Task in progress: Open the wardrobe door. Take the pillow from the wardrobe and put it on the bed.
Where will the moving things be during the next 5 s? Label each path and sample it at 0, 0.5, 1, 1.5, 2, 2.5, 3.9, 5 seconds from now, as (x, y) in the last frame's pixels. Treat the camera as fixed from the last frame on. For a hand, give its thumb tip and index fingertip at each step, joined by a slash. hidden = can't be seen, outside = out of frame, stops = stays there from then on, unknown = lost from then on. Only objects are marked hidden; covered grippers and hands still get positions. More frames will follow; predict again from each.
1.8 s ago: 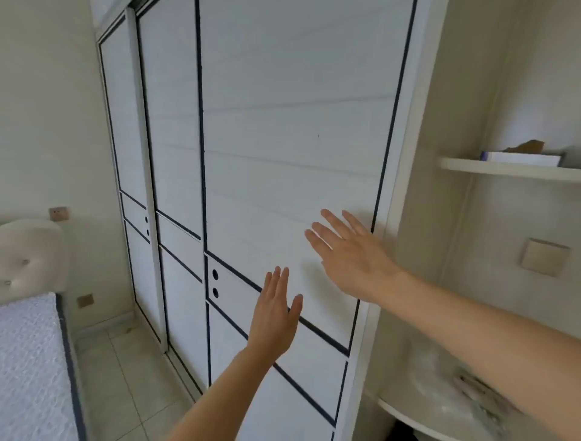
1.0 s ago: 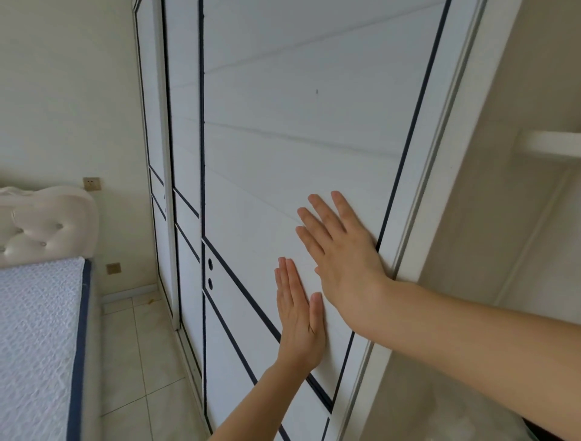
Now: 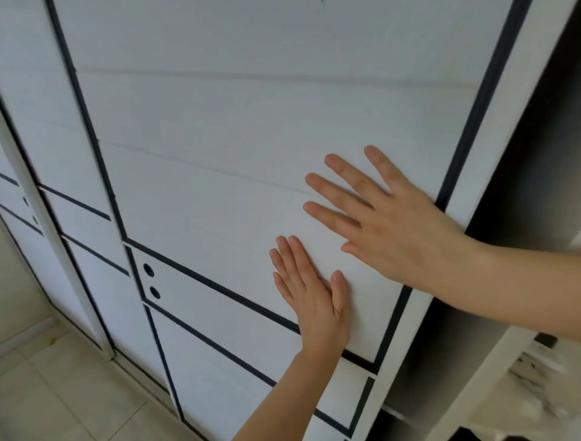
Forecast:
white sliding wardrobe door with black trim: (259, 173) (176, 157) (112, 142) (78, 130) (49, 124) (44, 124) (126, 193) (126, 193)
mauve pillow with blue quilted panel: hidden (335, 269) (335, 269) (335, 269) (335, 269) (335, 269) (335, 269) (325, 295)
left hand: (330, 267)/(289, 240) (253, 240)/(221, 216) (177, 212)/(153, 192) (126, 192)/(108, 178) (101, 182)/(85, 168) (95, 182)/(81, 167) (241, 240)/(234, 227) (258, 259)/(213, 249)
right hand: (340, 245)/(307, 194) (251, 219)/(219, 174) (169, 191)/(141, 155) (119, 177)/(90, 140) (91, 165)/(63, 134) (86, 163)/(60, 131) (294, 220)/(299, 219) (306, 203)/(326, 204)

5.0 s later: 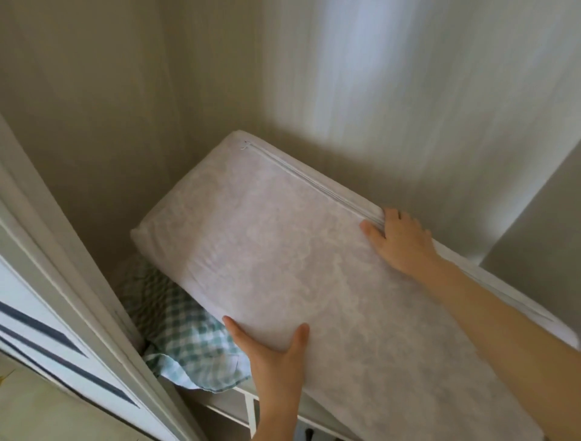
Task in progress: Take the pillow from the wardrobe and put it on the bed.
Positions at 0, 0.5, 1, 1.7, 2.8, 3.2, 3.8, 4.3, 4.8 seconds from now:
mauve pillow with blue quilted panel: (340, 296) (330, 262) (298, 258) (41, 347) outside outside outside outside outside
left hand: (306, 326)/(226, 313) (295, 297)/(197, 282) (318, 361)/(238, 328) unknown
right hand: (365, 221)/(387, 216) (394, 226)/(419, 221) (450, 280)/(466, 270) unknown

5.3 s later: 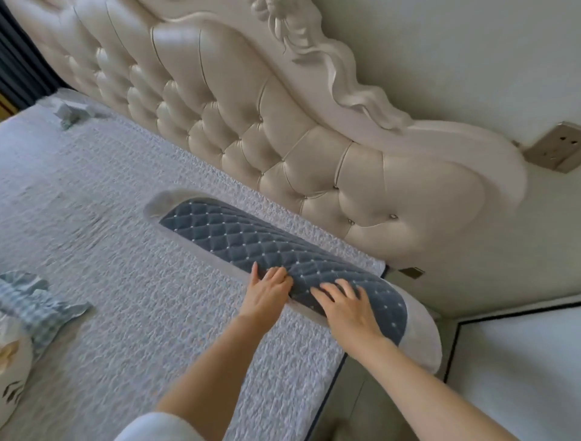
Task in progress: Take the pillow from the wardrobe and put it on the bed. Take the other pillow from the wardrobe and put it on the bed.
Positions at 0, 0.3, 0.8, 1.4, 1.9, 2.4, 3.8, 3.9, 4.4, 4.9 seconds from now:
mauve pillow with blue quilted panel: (295, 268) (287, 273) (272, 326) (282, 325) (274, 289) (250, 252) (250, 245) stops
left hand: (281, 293)/(287, 286) (278, 290)/(284, 268) (261, 376)/(242, 359) (259, 340)/(217, 361) (247, 293)/(214, 307) (262, 276)/(228, 279) (281, 311)/(268, 308) (275, 320)/(274, 315) outside/(270, 434) outside
right hand: (337, 318)/(313, 281) (319, 304)/(320, 273) (304, 324)/(301, 306) (291, 290)/(299, 261) (278, 242)/(281, 225) (280, 234)/(272, 210) (303, 271)/(299, 248) (304, 281)/(299, 263) (263, 359)/(252, 348) outside

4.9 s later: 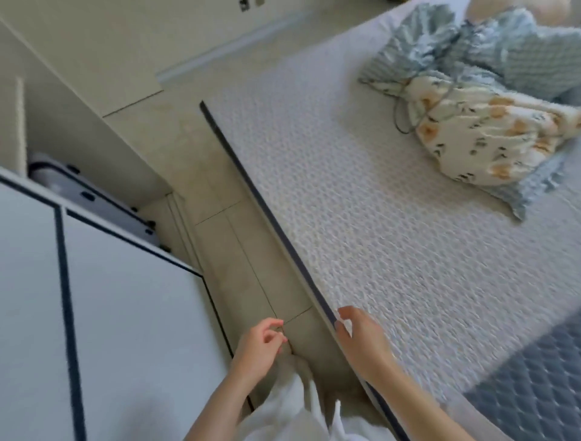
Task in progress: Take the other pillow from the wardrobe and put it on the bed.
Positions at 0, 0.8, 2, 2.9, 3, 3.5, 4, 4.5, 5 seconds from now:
left hand: (279, 333)/(285, 323) (151, 197)/(153, 192) outside outside outside outside outside outside outside
right hand: (341, 320)/(339, 312) (191, 181)/(196, 175) outside outside outside outside outside outside outside

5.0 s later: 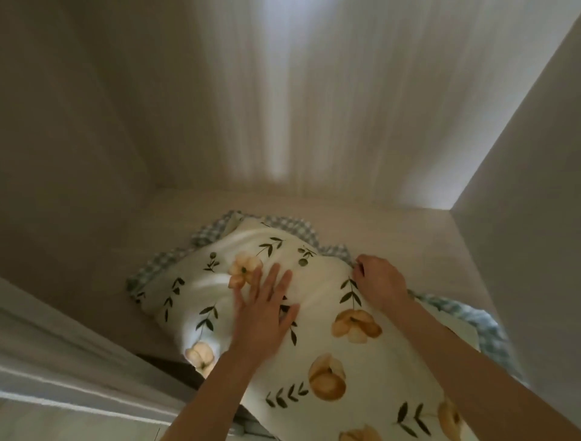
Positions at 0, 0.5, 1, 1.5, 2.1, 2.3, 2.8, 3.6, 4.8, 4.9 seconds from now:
floral pillow with green gingham back: (318, 336) (317, 346) (328, 353) (363, 378) outside outside hidden hidden outside outside
left hand: (296, 302)/(286, 267) (273, 329)/(265, 311) (267, 354)/(211, 350) (334, 389)/(270, 400) outside unknown
right hand: (360, 265)/(361, 276) (329, 267)/(328, 255) (324, 276)/(334, 259) (376, 301)/(381, 286) (411, 354)/(399, 321) outside/(384, 385) unknown

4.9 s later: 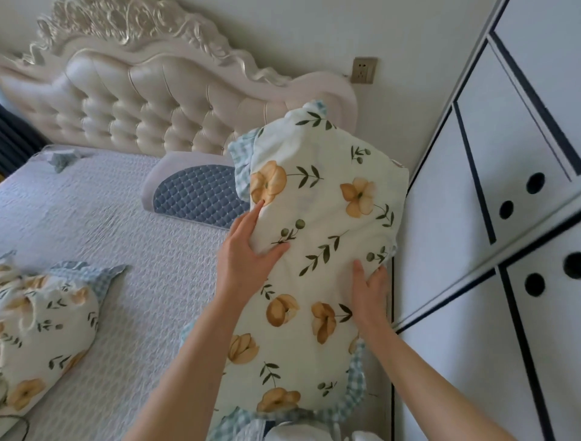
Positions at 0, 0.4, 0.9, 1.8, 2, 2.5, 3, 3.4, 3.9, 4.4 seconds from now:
floral pillow with green gingham back: (304, 268) (301, 210) (290, 162) (238, 159) (251, 175) (246, 179) (234, 168) (231, 168) (230, 169) (237, 163)
left hand: (291, 242)/(263, 199) (287, 184)/(264, 153) (287, 146)/(280, 119) (244, 147)/(255, 136) (247, 177)/(239, 169) (237, 187)/(220, 212) (226, 174)/(209, 192) (232, 170)/(217, 195) (241, 174)/(225, 198) (265, 193)/(261, 201)
right hand: (357, 259)/(378, 255) (341, 204)/(355, 205) (325, 149)/(335, 133) (273, 145)/(274, 135) (281, 159)/(287, 159) (266, 158)/(273, 154) (249, 144)/(259, 148) (251, 151)/(254, 141) (256, 154)/(253, 139) (271, 152)/(262, 142)

